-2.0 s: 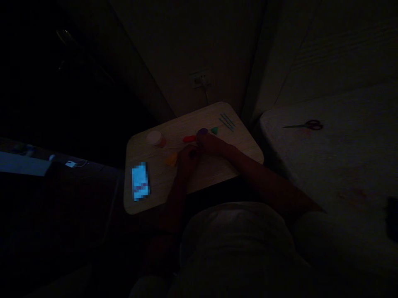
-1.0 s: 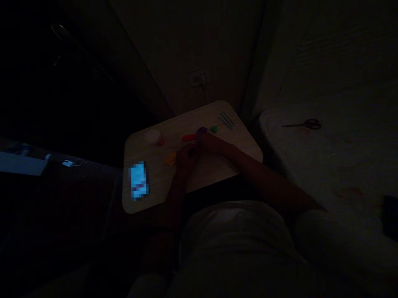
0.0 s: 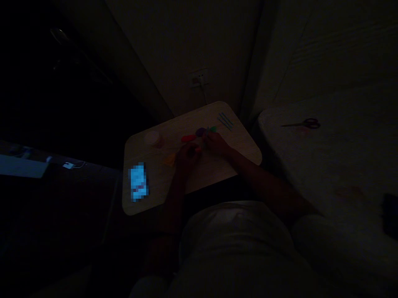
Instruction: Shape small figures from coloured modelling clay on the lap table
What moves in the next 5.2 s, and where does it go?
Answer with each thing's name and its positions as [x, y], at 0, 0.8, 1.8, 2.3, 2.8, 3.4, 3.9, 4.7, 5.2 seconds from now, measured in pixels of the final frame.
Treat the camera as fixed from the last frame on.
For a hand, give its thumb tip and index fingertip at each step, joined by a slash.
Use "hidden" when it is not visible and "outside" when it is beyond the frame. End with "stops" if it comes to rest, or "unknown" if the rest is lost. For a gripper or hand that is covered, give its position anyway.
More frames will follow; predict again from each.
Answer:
right hand: [202, 135]/[201, 141] [198, 141]/[198, 143] [198, 150]/[196, 143] [197, 150]/[194, 142] [197, 149]/[197, 143] [196, 150]/[195, 143] [196, 150]/[197, 144] [205, 137]/[205, 142] [208, 137]/[208, 143]

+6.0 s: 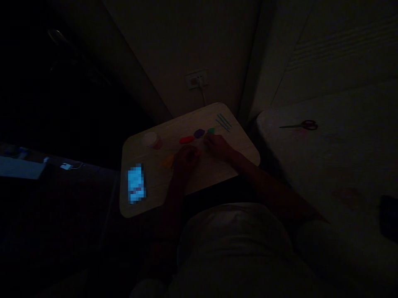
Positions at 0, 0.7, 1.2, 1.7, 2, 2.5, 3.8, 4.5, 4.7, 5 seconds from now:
teal sculpting tool: [209, 137] [204, 139] [198, 139] [200, 140] [200, 141] [201, 142] [199, 148] hidden hidden hidden
right hand: [204, 140]/[203, 143] [203, 143]/[200, 147] [197, 142]/[196, 143] [198, 142]/[199, 143] [199, 141]/[201, 145] [200, 142]/[203, 145] [193, 154]/[199, 157] [197, 150]/[199, 154] stops

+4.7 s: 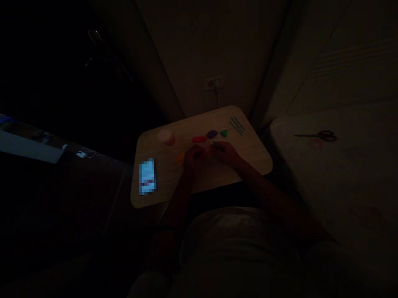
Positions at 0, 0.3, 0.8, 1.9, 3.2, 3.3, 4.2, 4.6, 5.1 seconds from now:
smartphone with lit screen: [147, 176] [147, 176] [147, 176] [147, 176] [146, 170] [149, 167] [151, 162] stops
left hand: [209, 151]/[206, 156] [210, 152]/[207, 155] [208, 152]/[204, 155] [200, 152]/[199, 146] [156, 169]/[139, 164] [157, 167]/[141, 162] [214, 155]/[208, 149] [206, 153]/[205, 150] [179, 156]/[177, 149]
right hand: [209, 150]/[209, 153] [210, 148]/[211, 152] [210, 149]/[212, 154] [209, 151]/[209, 149] [209, 150]/[213, 153] [210, 150]/[213, 153] [211, 148]/[212, 151] [214, 145]/[212, 146] [217, 140]/[215, 142]

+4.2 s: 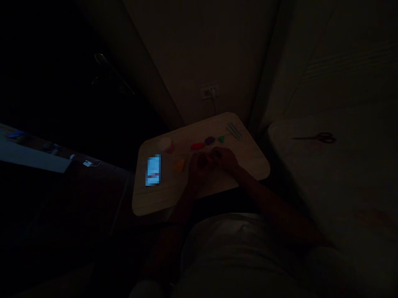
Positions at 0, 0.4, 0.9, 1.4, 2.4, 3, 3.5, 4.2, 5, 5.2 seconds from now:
orange clay piece: [180, 165] [180, 165] [180, 165] [184, 160] [186, 151] [189, 150] [192, 149] [190, 150] [188, 152] [186, 153]
left hand: [213, 161]/[207, 155] [206, 160]/[204, 156] [179, 163]/[177, 157] [185, 158]/[186, 155] [191, 147]/[190, 153] [192, 144]/[192, 149] [196, 145]/[194, 143] unknown
right hand: [210, 154]/[212, 157] [213, 151]/[211, 152] [216, 147]/[214, 148] [214, 149]/[214, 151] [211, 151]/[210, 153] [205, 163]/[203, 155] [212, 148]/[213, 151] stops

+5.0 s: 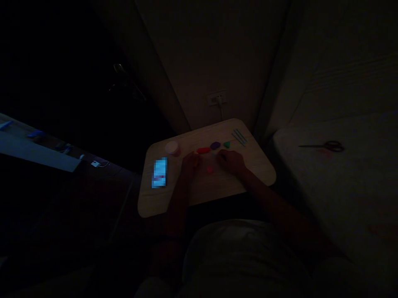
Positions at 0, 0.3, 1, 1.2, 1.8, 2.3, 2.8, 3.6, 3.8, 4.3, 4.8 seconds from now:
left hand: [198, 152]/[199, 160] [191, 148]/[194, 161] [199, 152]/[201, 160] [198, 153]/[202, 160] [197, 154]/[199, 157] [199, 155]/[201, 157] [199, 157]/[203, 157] [201, 160]/[204, 160] [198, 158]/[201, 160] stops

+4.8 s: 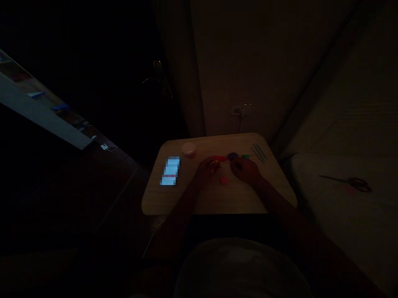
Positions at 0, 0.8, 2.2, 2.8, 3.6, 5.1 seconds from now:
orange clay piece: [215, 164] [217, 171] [218, 173] [219, 171] [234, 158] [222, 169]
left hand: [219, 161]/[219, 165] [222, 167]/[223, 170] [223, 169]/[223, 174] [224, 179]/[218, 165] [212, 162]/[216, 163] [223, 172]/[221, 165]
right hand: [232, 165]/[232, 166] [236, 172]/[236, 174] [235, 172]/[235, 173] [223, 174]/[219, 165] [242, 159]/[240, 162] [226, 173]/[223, 166]

